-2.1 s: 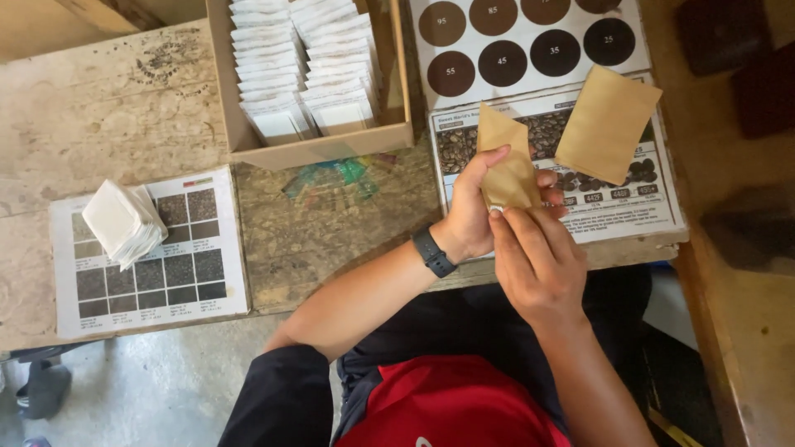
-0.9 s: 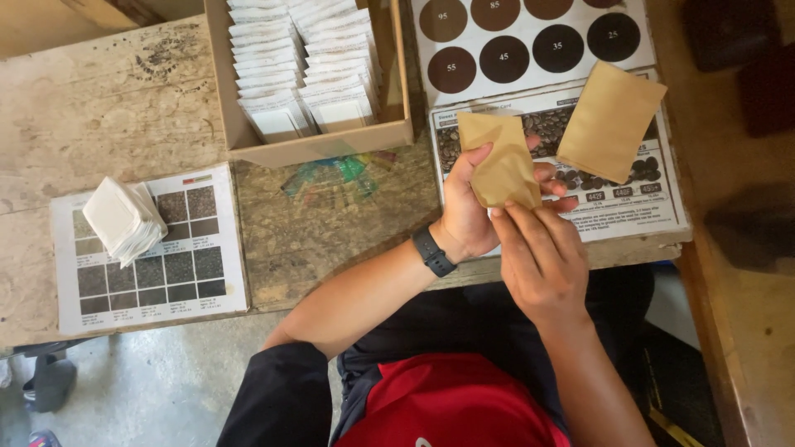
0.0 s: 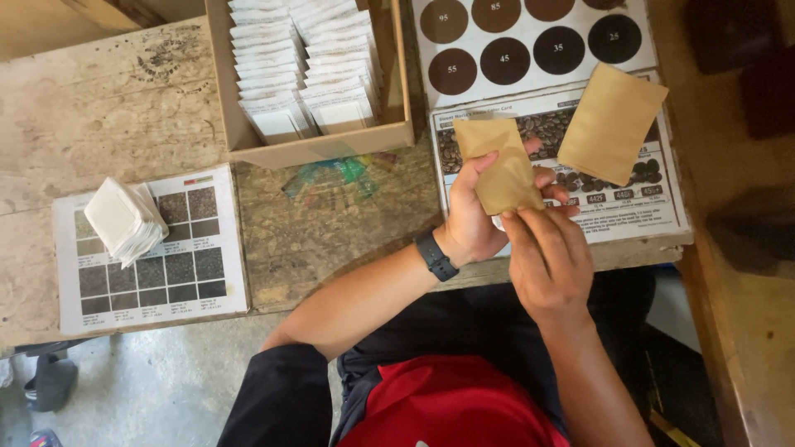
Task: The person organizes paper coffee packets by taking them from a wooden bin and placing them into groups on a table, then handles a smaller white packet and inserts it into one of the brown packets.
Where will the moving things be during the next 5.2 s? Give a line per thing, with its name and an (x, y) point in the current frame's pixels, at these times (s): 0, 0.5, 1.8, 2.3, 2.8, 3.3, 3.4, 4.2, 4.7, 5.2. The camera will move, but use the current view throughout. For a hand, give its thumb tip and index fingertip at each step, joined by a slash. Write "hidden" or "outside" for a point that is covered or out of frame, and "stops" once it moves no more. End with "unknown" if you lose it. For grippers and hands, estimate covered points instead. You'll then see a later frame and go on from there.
brown paper packet: (498, 165) (494, 165) (489, 162) (489, 160) (488, 161) (487, 161) (489, 163) (494, 162) (568, 133) (559, 189)
small white packet: (499, 221) (505, 216) (503, 217) (506, 220) (508, 223) (510, 226) (514, 233) (520, 232) (628, 200) (620, 211)
left hand: (493, 156)/(543, 138) (491, 156)/(539, 137) (483, 156)/(530, 133) (485, 158)/(530, 134) (488, 159)/(526, 134) (488, 158)/(525, 137) (487, 158)/(526, 139) (498, 157)/(533, 149) (552, 176)/(560, 204) (562, 236)/(587, 161)
right hand: (513, 215)/(504, 214) (517, 214)/(504, 214) (517, 212)/(505, 213) (520, 211)/(506, 209) (517, 210)/(505, 213) (514, 207)/(508, 210) (515, 208)/(511, 212) (521, 203)/(512, 213) (614, 177)/(635, 180) (593, 195)/(617, 183)

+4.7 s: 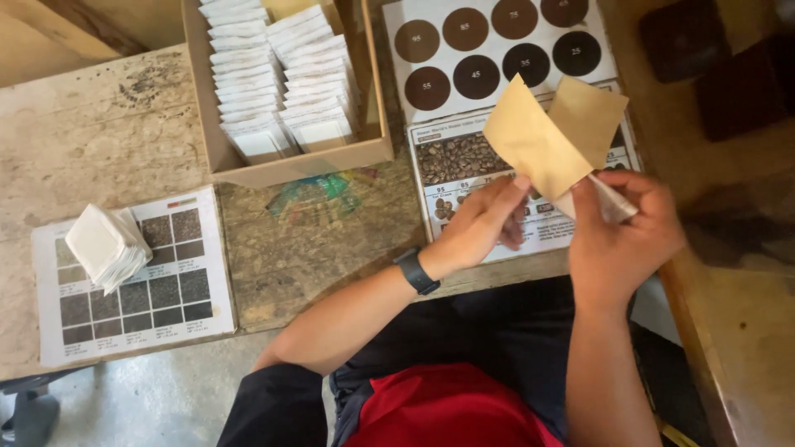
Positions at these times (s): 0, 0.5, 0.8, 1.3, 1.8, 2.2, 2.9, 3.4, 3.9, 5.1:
brown paper packet: (535, 139) (531, 192) (507, 208) (502, 214) (500, 217) (504, 217) (528, 215) (540, 232) (564, 194) (570, 206)
small white packet: (595, 200) (588, 211) (578, 216) (572, 215) (560, 214) (550, 215) (577, 207) (571, 235) hidden hidden
left hand: (522, 180)/(533, 206) (538, 238)/(553, 164) (529, 234)/(540, 163) (537, 241)/(536, 162) (538, 240)/(526, 180) (537, 238)/(527, 186) (535, 209)/(546, 195) (541, 223)/(555, 214) (511, 169)/(516, 143) (518, 186)/(538, 182)
right hand: (580, 178)/(599, 181) (563, 196)/(583, 184) (563, 196)/(572, 194) (559, 199)/(569, 201) (550, 206)/(564, 233) (546, 219)/(559, 253) (581, 214)/(581, 213) (577, 242)/(564, 234) (607, 212)/(613, 199) (604, 240)/(601, 228)

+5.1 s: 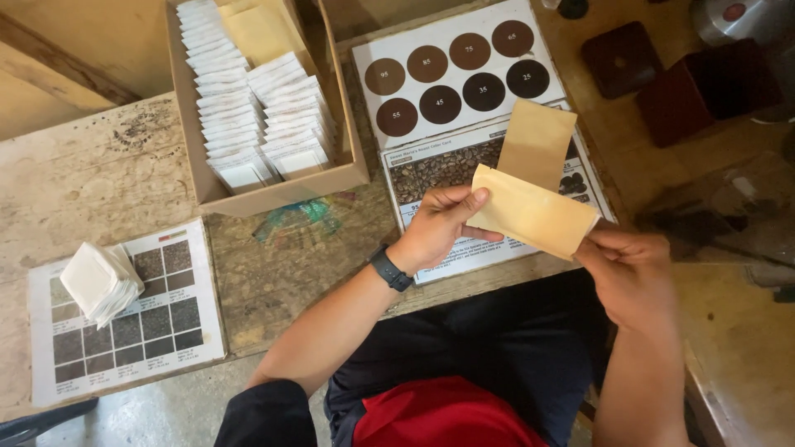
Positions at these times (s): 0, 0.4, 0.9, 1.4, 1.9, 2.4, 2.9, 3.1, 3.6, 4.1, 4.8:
brown paper packet: (533, 212) (536, 219) (533, 215) (523, 231) (516, 228) (519, 229) (508, 212) (506, 211) (507, 214) (507, 202) (426, 59)
left hand: (482, 197)/(502, 193) (493, 214)/(511, 197) (497, 225)/(509, 199) (507, 253)/(517, 226) (504, 247)/(514, 216) (504, 252)/(517, 224) (500, 235)/(511, 203) (500, 235)/(511, 200) (502, 239)/(511, 202) (496, 229)/(500, 202) (305, 77)/(281, 52)
right hand: (568, 241)/(563, 230) (555, 239)/(555, 227) (564, 238)/(568, 223) (549, 245)/(548, 235) (552, 240)/(551, 239) (550, 240)/(555, 235) (577, 216)/(571, 216) (528, 234)/(533, 213) (522, 229)/(530, 213) (522, 203)/(558, 195) (456, 60)/(478, 83)

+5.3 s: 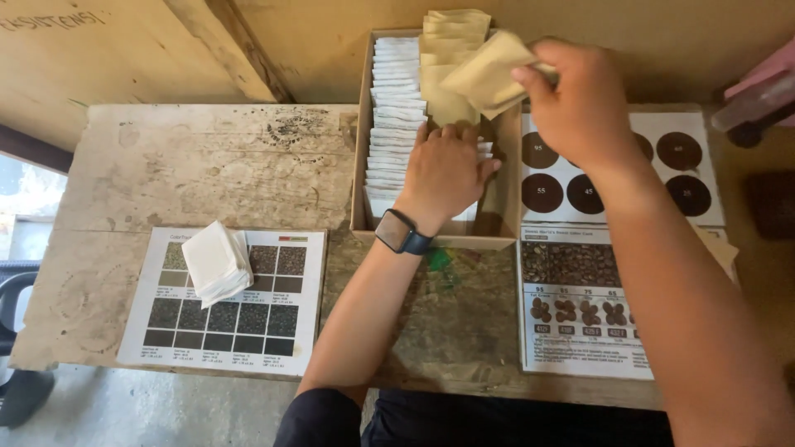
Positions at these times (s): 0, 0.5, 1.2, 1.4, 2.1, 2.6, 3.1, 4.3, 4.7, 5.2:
brown paper packet: (492, 75) (454, 107) stops
small white packet: (452, 217) (452, 217) (452, 217) (452, 217) (452, 217) (452, 217) (452, 217) (464, 218) (540, 237) (630, 341)
left hand: (497, 160)/(473, 130) (497, 162)/(469, 140) (458, 151)/(466, 129) (456, 148)/(467, 130) (451, 227)/(481, 149) (452, 233)/(486, 147) (458, 237)/(480, 146) (453, 212)/(453, 216) (534, 233)/(546, 254) (635, 359)/(660, 321)
right hand: (514, 70)/(527, 89) (465, 109)/(467, 100) (571, 177)/(581, 154) (627, 278)/(637, 266) (626, 379)/(632, 367) (613, 366)/(619, 357) (615, 363)/(619, 356) (620, 369)/(624, 359) (628, 366)/(632, 348) (619, 350)/(634, 338)

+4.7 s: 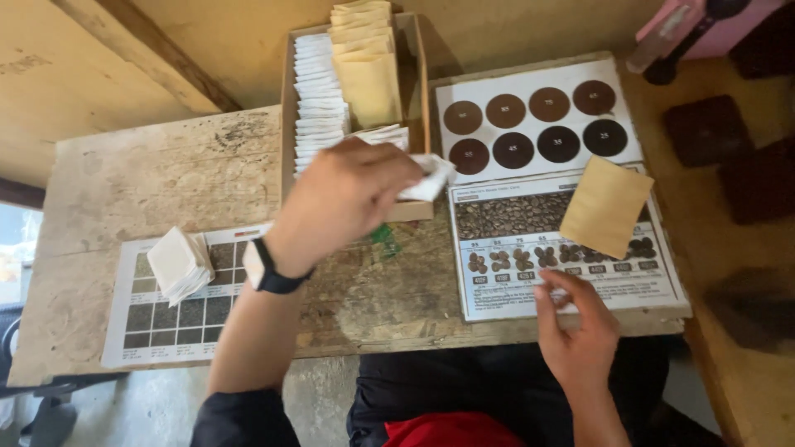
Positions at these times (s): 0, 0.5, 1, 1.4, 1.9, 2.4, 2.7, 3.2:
brown paper packet: (606, 206) (606, 206) (606, 206) (610, 189) (606, 190) (613, 198) stops
small white packet: (422, 178) (539, 267) (569, 294) (570, 301) (569, 301) (586, 287) (586, 269) (567, 250)
left hand: (404, 171)/(421, 189) (533, 278)/(546, 239) (581, 245)/(584, 239) (582, 223)/(571, 222) (579, 208)/(569, 207) (593, 233)/(601, 233) (576, 284)/(577, 266) (566, 278)/(560, 261)
right hand: (541, 290)/(544, 274) (531, 277)/(544, 264) (565, 312)/(577, 298) (567, 315)/(579, 302) (568, 311)/(578, 302) (584, 304)/(598, 292) (572, 290)/(587, 274) (562, 276)/(564, 275)

